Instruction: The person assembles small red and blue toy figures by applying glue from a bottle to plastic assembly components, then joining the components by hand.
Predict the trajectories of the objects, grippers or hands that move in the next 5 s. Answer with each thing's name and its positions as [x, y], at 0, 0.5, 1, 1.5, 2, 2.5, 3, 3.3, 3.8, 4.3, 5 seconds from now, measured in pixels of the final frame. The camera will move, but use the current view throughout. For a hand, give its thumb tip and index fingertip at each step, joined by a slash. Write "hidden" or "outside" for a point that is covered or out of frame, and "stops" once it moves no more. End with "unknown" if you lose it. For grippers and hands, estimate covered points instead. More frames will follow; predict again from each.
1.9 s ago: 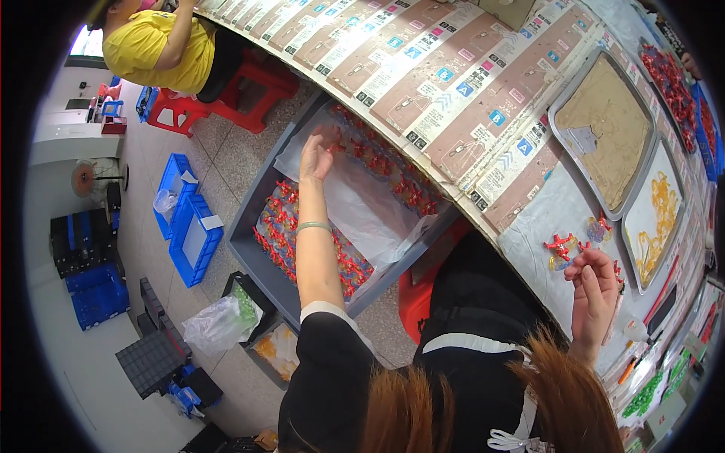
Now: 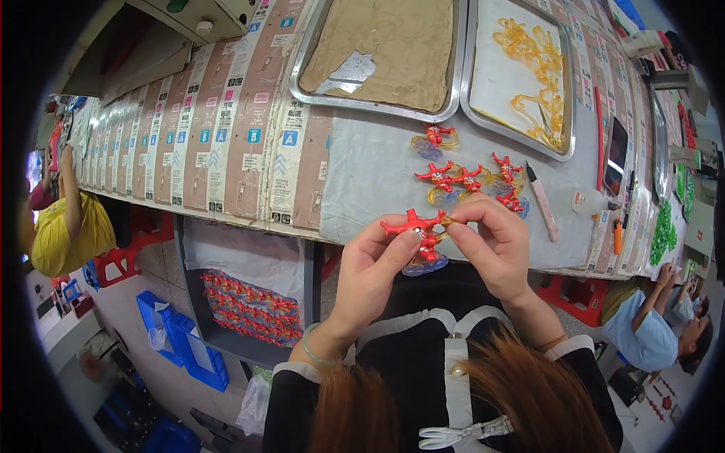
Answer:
red toy figure with blue base: [420, 236] [435, 219] [431, 231] [442, 250] [315, 210] [202, 221] [207, 218] [209, 214] [209, 214] [209, 214] hidden
left hand: [408, 236]/[421, 221] [436, 257]/[427, 205] [423, 245]/[401, 225] [437, 258]/[415, 246] [322, 233]/[282, 207] [199, 224]/[196, 228] [213, 214]/[203, 208] [219, 218]/[210, 211] [251, 221]/[244, 214] [300, 231]/[298, 222] [342, 236]/[342, 219]
right hand: [452, 232]/[454, 223] [471, 226]/[479, 214] [465, 250]/[473, 250] [447, 266]/[461, 246] [448, 241]/[454, 199] [461, 209]/[458, 183] [458, 199]/[456, 174] [461, 201]/[459, 178] unknown

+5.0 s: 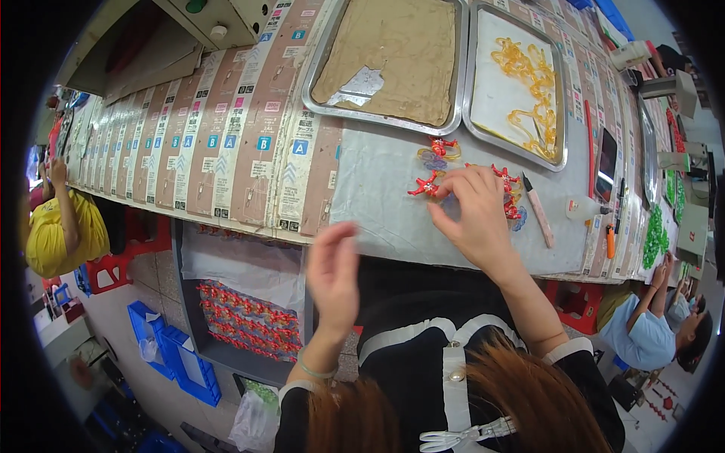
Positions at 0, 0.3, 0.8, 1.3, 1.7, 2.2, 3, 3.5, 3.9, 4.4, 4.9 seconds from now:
red toy figure with blue base: [428, 188] [425, 194] [407, 225] [430, 248] [432, 245] [415, 232] [198, 230] [201, 221] hidden hidden hidden
red toy figure with blue base: [438, 152] [438, 152] [438, 152] [438, 152] [438, 152] [438, 152] [438, 152] [438, 152] [438, 152] [433, 155] [437, 217]
left hand: [351, 244]/[350, 227] [394, 217]/[384, 192] [409, 238]/[414, 215] [419, 247]/[424, 216] [415, 246]/[403, 209] [402, 249]/[385, 209] [191, 223]/[194, 233] [193, 223]/[192, 233] [202, 224]/[194, 225] [248, 217]/[243, 203] [432, 228]/[437, 203]
right hand: [439, 212]/[446, 190] [436, 217]/[440, 194] [454, 228]/[460, 202] [452, 249]/[456, 232] [452, 256]/[459, 248] [451, 245]/[448, 216] [479, 212]/[471, 202] [468, 210]/[461, 201] [470, 205]/[463, 194] [439, 178]/[443, 162] [473, 230]/[480, 217]

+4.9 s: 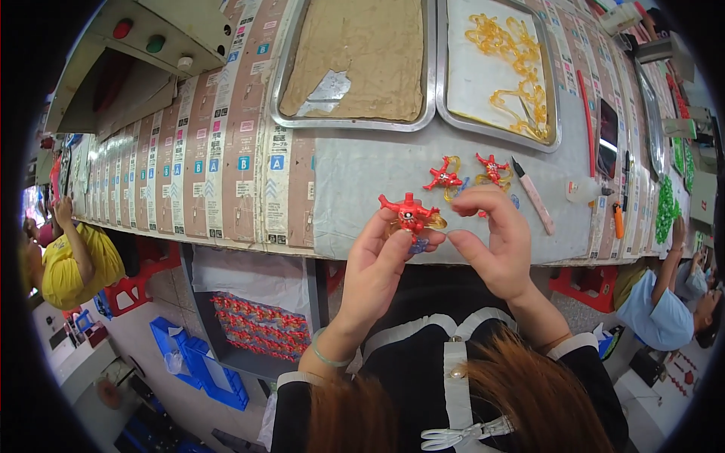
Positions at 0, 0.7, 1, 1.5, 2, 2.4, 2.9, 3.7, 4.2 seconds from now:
red toy figure with blue base: [413, 220] [432, 237] [435, 244] [435, 249] [430, 259] [436, 236] [431, 246] [435, 260] [438, 273]
left hand: [407, 233]/[413, 205] [431, 270]/[424, 225] [446, 284]/[428, 220] [452, 298]/[428, 232] [431, 309]/[422, 246] [418, 260]/[420, 209] [408, 253]/[416, 194] [412, 266]/[427, 205] unknown
right hand: [451, 231]/[457, 217] [464, 247]/[473, 236] [466, 249]/[480, 237] [469, 254]/[475, 237] [467, 247]/[458, 234] [472, 249]/[475, 236] [463, 261]/[469, 256] [466, 283]/[467, 277] [467, 311]/[466, 312]

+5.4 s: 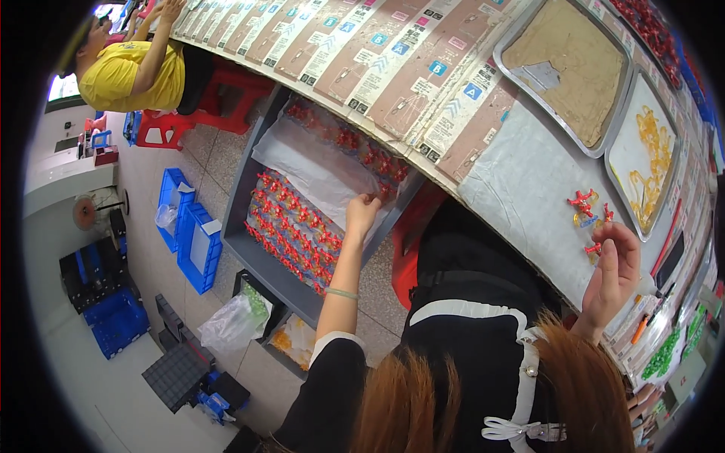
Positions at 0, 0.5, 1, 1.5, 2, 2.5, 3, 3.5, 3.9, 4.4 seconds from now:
red toy figure with blue base: [583, 205] [583, 205] [555, 215] [555, 243] [563, 245] [564, 247] [562, 248] [575, 250] stops
pink craft knife with black tip: [633, 259] [633, 259] [633, 259] [633, 259] [633, 259] [633, 259] [633, 259] [628, 279] [608, 272] [606, 271]
left hand: [378, 199]/[377, 198] [361, 163]/[357, 162] [561, 220]/[563, 201] [572, 241]/[577, 238] [573, 240]/[582, 238] [575, 245]/[587, 228] [580, 261]/[593, 245] [590, 261]/[605, 236] unknown
right hand: [609, 246]/[616, 224] [599, 229]/[613, 207] [572, 238]/[600, 212] [593, 251]/[599, 247] [599, 260]/[608, 258] [594, 269]/[610, 266] [607, 273]/[623, 260] [626, 284]/[631, 273] [601, 281]/[612, 262] [601, 281]/[609, 262]

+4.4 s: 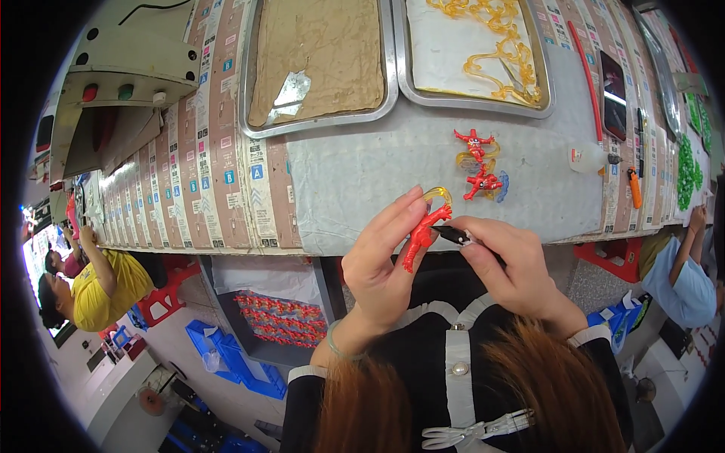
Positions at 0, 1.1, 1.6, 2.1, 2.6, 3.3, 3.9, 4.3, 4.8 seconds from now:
red toy figure with blue base: [425, 229] [412, 230] [406, 232] [403, 229] [400, 231] stops
pink craft knife with black tip: [462, 237] [454, 236] [445, 239] [444, 235] [441, 235] [439, 240] [438, 237] [437, 235] [445, 229]
left hand: [432, 235]/[419, 202] [417, 234]/[406, 203] [408, 240]/[398, 204] [401, 237]/[394, 204] stops
right hand: [467, 249]/[461, 222] [457, 250]/[449, 222] [451, 249]/[443, 216] [452, 242]/[448, 213] [450, 242]/[445, 212] [444, 248]/[438, 218] unknown

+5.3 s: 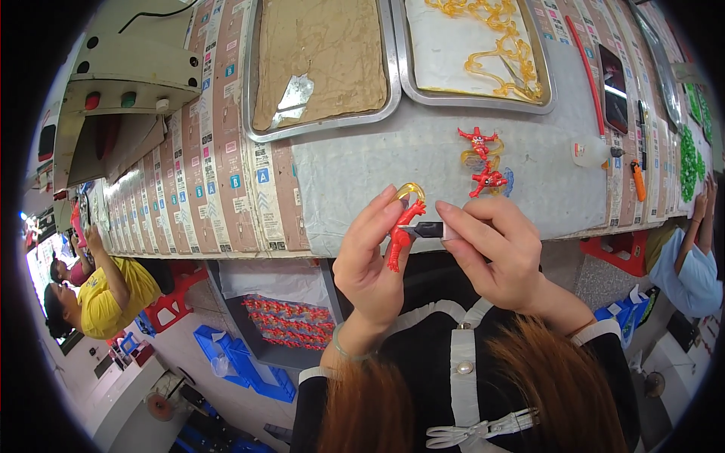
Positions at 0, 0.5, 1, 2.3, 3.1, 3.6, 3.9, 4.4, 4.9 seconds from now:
red toy figure with blue base: [403, 228] [406, 224] [399, 229] [498, 237] [495, 234] [500, 241] [500, 244] [491, 228] [506, 232]
pink craft knife with black tip: [445, 231] [560, 141] [543, 143] [556, 149] stops
long red-handled brush: [589, 75] [589, 75] [589, 75] [641, 135] [641, 134] [622, 129] [621, 102] [613, 67] [590, 77]
left hand: [410, 230]/[395, 202] [411, 240]/[407, 199] [405, 239]/[391, 201] [496, 254]/[494, 224] [489, 237]/[488, 242] [489, 238]/[488, 246] [490, 241]/[489, 250] [483, 237]/[485, 231] [488, 242]/[502, 214]
right hand: [453, 238]/[449, 211] [564, 153]/[566, 128] [547, 159]/[553, 136] [561, 181]/[561, 179] [540, 196]/[550, 192] [534, 209]/[545, 209] [552, 167]/[555, 166] [627, 128]/[624, 122] [668, 198]/[662, 184]

